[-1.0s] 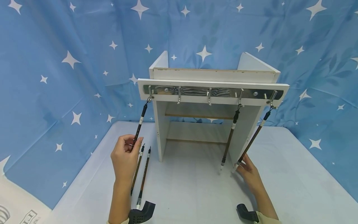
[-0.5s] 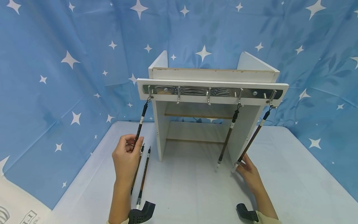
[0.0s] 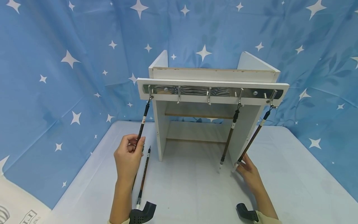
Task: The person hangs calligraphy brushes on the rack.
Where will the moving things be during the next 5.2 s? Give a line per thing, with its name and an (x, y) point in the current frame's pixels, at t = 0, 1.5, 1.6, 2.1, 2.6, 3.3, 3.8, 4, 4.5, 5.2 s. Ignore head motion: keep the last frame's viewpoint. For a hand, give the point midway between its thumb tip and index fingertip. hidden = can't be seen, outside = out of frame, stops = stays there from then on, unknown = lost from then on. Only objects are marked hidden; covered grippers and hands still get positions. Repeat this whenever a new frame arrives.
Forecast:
black-handled calligraphy brush: (138, 138) (139, 138) (140, 138) (140, 138) (140, 138) (141, 139) (145, 139) (146, 139) (150, 138) (155, 133)
left hand: (144, 139) (144, 140) (144, 140) (146, 140) (145, 140) (146, 140) (149, 141) (151, 141) (156, 144) (142, 158)

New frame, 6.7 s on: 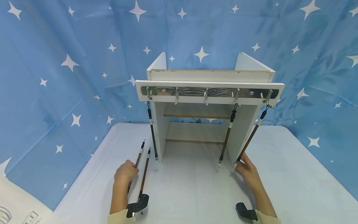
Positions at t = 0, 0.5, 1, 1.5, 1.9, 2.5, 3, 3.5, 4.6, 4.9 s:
brown calligraphy brush with gold lettering: (135, 169) (137, 161) (131, 140) (137, 139) (144, 138) (163, 141) (168, 142) (169, 142) (165, 142) (162, 142)
left hand: (137, 170) (139, 155) (133, 137) (139, 136) (148, 138) (168, 143) (172, 145) (173, 145) (168, 143) (166, 142)

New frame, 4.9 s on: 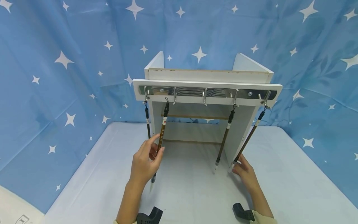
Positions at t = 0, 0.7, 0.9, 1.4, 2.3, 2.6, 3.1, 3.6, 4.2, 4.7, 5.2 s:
brown calligraphy brush with gold lettering: (160, 142) (166, 142) (166, 142) (168, 142) (168, 143) (168, 144) (168, 144) (168, 145) (170, 146) (171, 143) (171, 140)
left hand: (164, 143) (170, 145) (170, 145) (171, 145) (172, 145) (172, 145) (171, 145) (172, 145) (173, 147) (174, 149) (173, 154)

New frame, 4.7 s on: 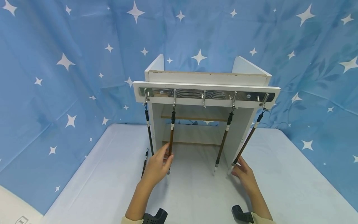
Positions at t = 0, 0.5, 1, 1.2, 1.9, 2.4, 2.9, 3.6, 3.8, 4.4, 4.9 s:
brown calligraphy brush with gold lettering: (171, 144) (171, 141) (176, 136) stops
reddish-brown calligraphy brush: (142, 175) (142, 175) (142, 175) (142, 175) (142, 175) (142, 175) (141, 179) (140, 174) (141, 166) (141, 154) (176, 153)
left hand: (174, 150) (172, 155) (153, 150) (141, 146) (146, 165) (147, 169) (145, 171) (145, 159) (145, 156) (142, 142) (174, 141)

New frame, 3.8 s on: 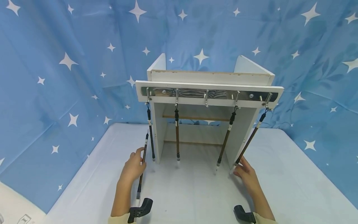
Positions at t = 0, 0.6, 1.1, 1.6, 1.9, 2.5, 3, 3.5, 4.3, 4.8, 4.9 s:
reddish-brown calligraphy brush: (143, 166) (143, 153) (180, 152) (200, 150) (203, 150) (200, 150) (199, 150) (200, 150) (203, 152) (203, 149) (203, 148)
left hand: (146, 155) (144, 141) (176, 141) (195, 143) (199, 145) (198, 145) (199, 144) (200, 144) (202, 147) (203, 145) (203, 143)

